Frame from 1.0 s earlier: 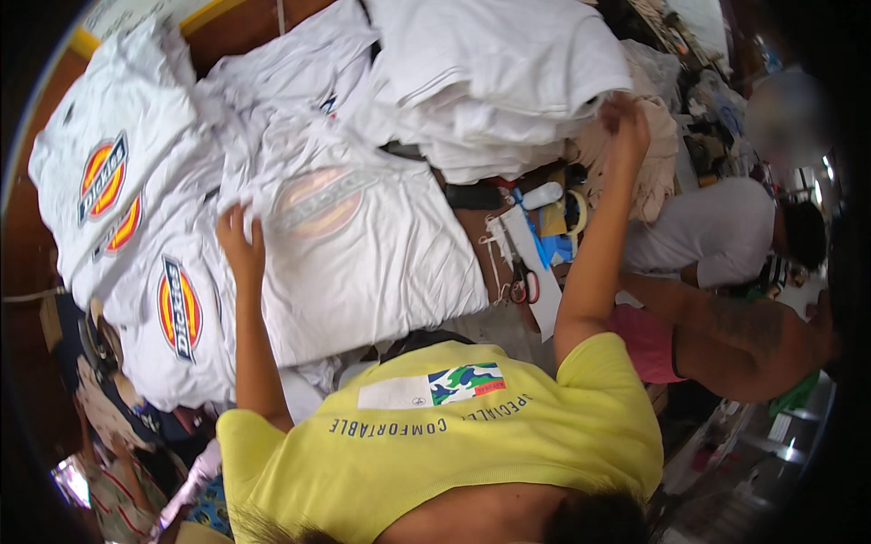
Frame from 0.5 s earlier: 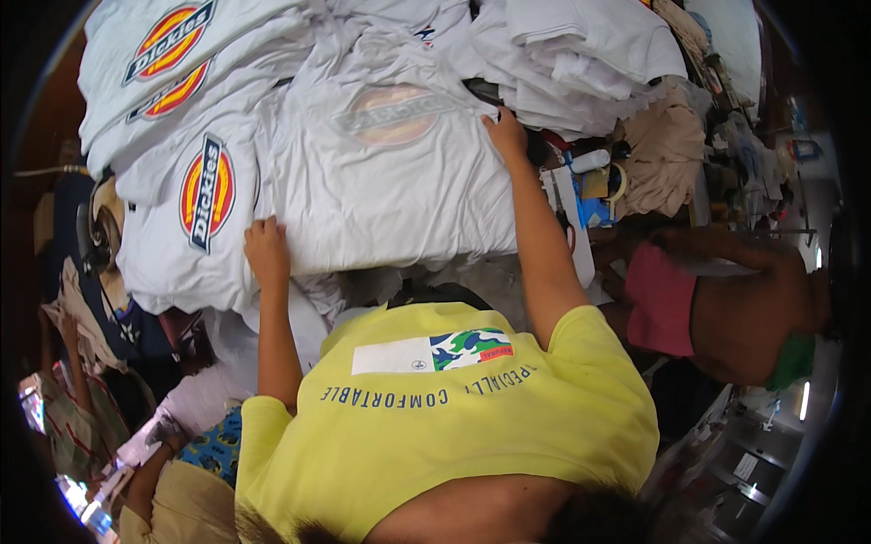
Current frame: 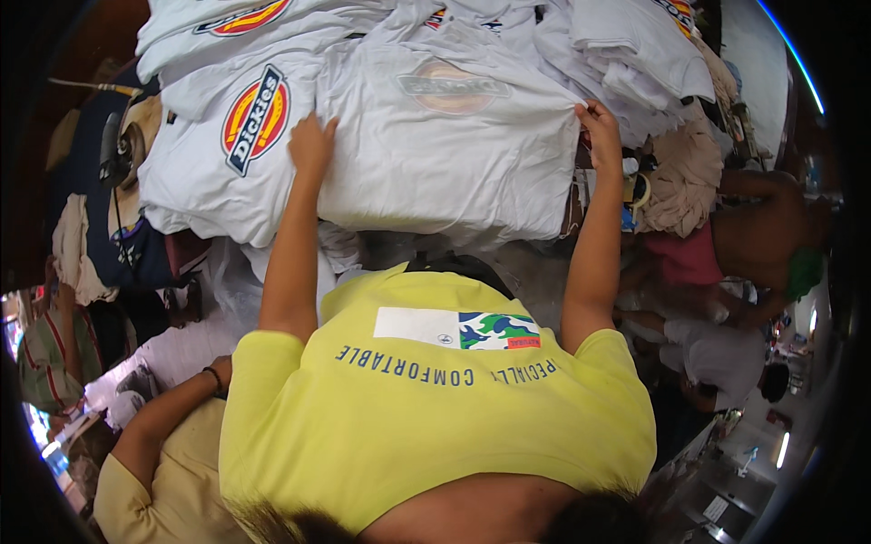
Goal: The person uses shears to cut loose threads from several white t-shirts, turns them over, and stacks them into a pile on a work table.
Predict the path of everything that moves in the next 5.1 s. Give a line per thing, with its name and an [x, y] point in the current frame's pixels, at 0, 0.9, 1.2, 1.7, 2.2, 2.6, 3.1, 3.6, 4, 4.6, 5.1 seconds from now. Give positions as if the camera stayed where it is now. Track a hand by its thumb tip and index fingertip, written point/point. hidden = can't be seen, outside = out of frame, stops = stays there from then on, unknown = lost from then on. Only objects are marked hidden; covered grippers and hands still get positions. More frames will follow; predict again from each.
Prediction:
white t-shirt with logo: [442, 129] [418, 139] [418, 110] [409, 121] [407, 132] [406, 138] [403, 136] [391, 121] [393, 122] [396, 119] [394, 114]
black and red handled shears: [589, 218] [589, 218] [589, 218] [589, 218] [589, 218] [589, 218] [589, 218] [589, 218] [586, 209] [565, 223] [527, 217]
left hand: [334, 119]/[313, 115] [163, 34]/[186, 21] [265, 42]/[251, 32] [281, 176]/[270, 181] [230, 164]/[228, 165] [279, 178]/[274, 178] [379, 199]/[382, 208] [321, 134]/[323, 129] [386, 173]/[378, 168] [414, 176]/[411, 177] [416, 179]/[412, 176]
right hand: [575, 105]/[574, 102] [711, 119]/[703, 111] [571, 70]/[601, 53] [524, 208]/[526, 191] [535, 219]/[536, 214] [538, 231]/[540, 226] [501, 220]/[504, 214] [572, 206]/[577, 197] [579, 223]/[590, 211] [567, 238]/[564, 220] [538, 231]/[539, 205]

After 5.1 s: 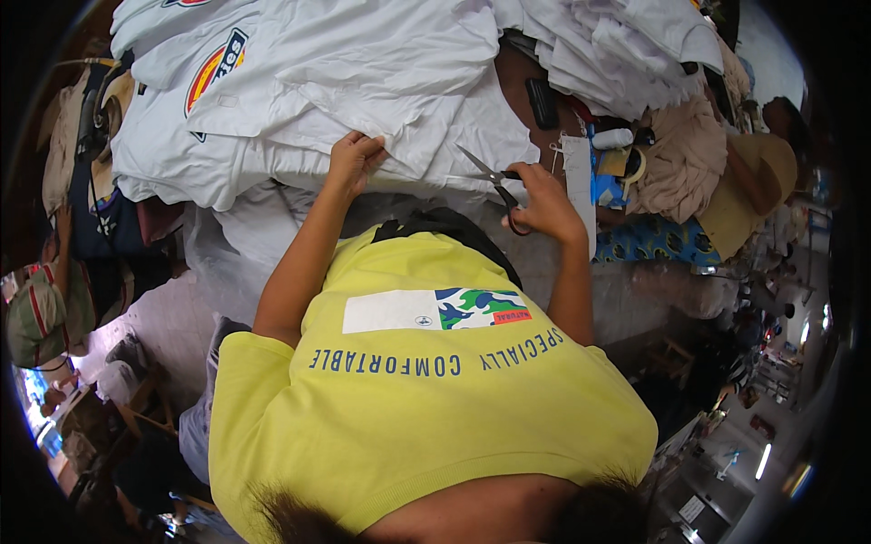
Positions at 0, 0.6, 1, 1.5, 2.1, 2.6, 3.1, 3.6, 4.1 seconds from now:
white t-shirt with logo: [365, 71] [361, 65] [361, 64] [361, 63] [358, 60] [358, 58] [359, 59] [362, 61] [360, 48]
black and red handled shears: [497, 181] [418, 143] [426, 148] [413, 135] [403, 128] [399, 124] [405, 133] [501, 136] [574, 176]
left hand: [379, 138]/[376, 134] [387, 139]/[379, 126] [384, 129]/[378, 120] [385, 132]/[380, 121] [376, 128]/[371, 117] [377, 127]/[373, 116] [379, 130]/[375, 115] [378, 130]/[379, 124] [414, 111]/[414, 114]
right hand: [512, 199]/[514, 169] [427, 181]/[440, 146] [436, 182]/[446, 155] [420, 178]/[435, 140] [415, 173]/[428, 135] [410, 169]/[423, 129] [414, 167]/[427, 135] [479, 168]/[507, 142] [548, 201]/[565, 167]

